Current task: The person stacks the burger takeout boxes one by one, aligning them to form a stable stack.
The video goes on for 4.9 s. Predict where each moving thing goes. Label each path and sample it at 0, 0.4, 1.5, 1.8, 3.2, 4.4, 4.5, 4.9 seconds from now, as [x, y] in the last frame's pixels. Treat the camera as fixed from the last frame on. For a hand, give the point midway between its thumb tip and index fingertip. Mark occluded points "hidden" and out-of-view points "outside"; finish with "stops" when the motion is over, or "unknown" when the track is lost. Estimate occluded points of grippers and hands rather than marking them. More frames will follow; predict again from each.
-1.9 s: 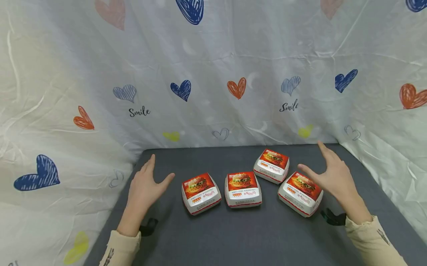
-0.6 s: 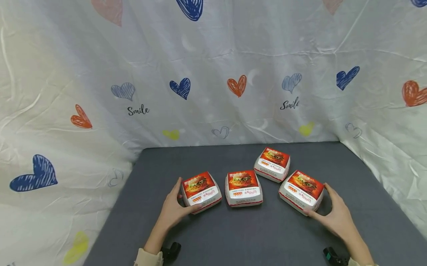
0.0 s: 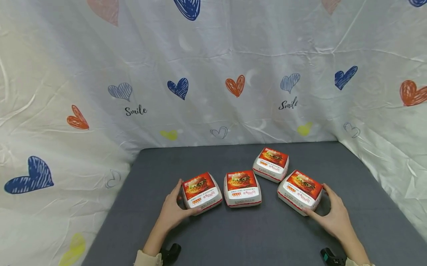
red and white burger box: [202, 193] [199, 194] [222, 193] [236, 204] [247, 229] [252, 255] stops
red and white burger box: [300, 192] [300, 192] [300, 192] [301, 192] [299, 189] [282, 180] [280, 183] [267, 196]
left hand: [179, 191] [177, 189] [197, 192] [210, 202] [224, 224] stops
right hand: [298, 194] [298, 194] [298, 195] [298, 194] [297, 193] [285, 188] [282, 190] [270, 201]

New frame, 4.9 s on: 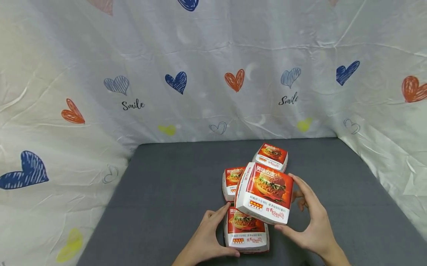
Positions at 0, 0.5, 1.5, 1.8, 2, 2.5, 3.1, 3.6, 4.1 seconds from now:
red and white burger box: [265, 193] [257, 211] [252, 224] [252, 223] stops
red and white burger box: [233, 182] [233, 182] [233, 182] [233, 182] [233, 182] [233, 182] [233, 182] [233, 182] [244, 183]
left hand: [223, 222] [224, 222] [226, 223] [227, 224] [227, 224] [204, 212] [206, 185] [215, 183] [218, 180]
right hand: [269, 197] [261, 209] [252, 219] [251, 218] [252, 218] [252, 217] [249, 217] stops

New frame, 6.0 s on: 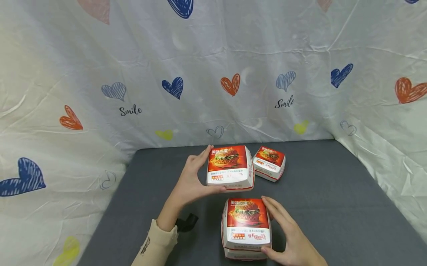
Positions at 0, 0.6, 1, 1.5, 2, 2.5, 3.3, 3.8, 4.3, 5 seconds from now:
red and white burger box: [247, 224] [246, 227] [247, 240] [248, 246] [248, 246] [248, 246] [248, 246] [248, 246] hidden hidden
red and white burger box: [230, 168] [239, 183] [244, 202] [247, 213] [247, 214] [247, 214] [246, 215] [245, 216] stops
left hand: [205, 165] [213, 180] [219, 197] [222, 206] [222, 208] [220, 207] [219, 207] [219, 209] [219, 211] [220, 213]
right hand: [246, 218] [246, 219] [246, 219] [246, 220] [245, 219] [245, 219] [262, 207] [273, 171] [270, 162] [266, 164]

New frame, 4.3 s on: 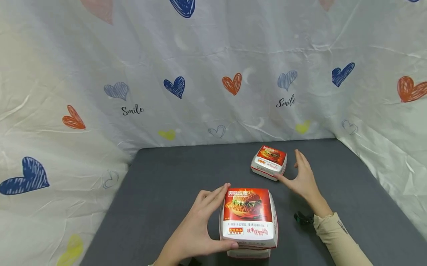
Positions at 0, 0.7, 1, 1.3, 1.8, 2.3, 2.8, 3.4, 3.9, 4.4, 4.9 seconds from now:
red and white burger box: [248, 217] [250, 218] [250, 218] [251, 218] [252, 218] [253, 220] [253, 219] [253, 219] [253, 220] [253, 229] [253, 239]
red and white burger box: [269, 163] [269, 163] [269, 163] [269, 162] [269, 160] [272, 148] [269, 140] hidden hidden hidden [266, 189]
left hand: [221, 210] [222, 212] [222, 212] [223, 212] [224, 213] [226, 212] [225, 213] [226, 213] [226, 213] [229, 218] [228, 217]
right hand: [272, 161] [267, 163] [266, 162] [265, 162] [266, 159] [269, 149] [270, 143] [276, 154] [270, 167] [262, 180] [260, 193]

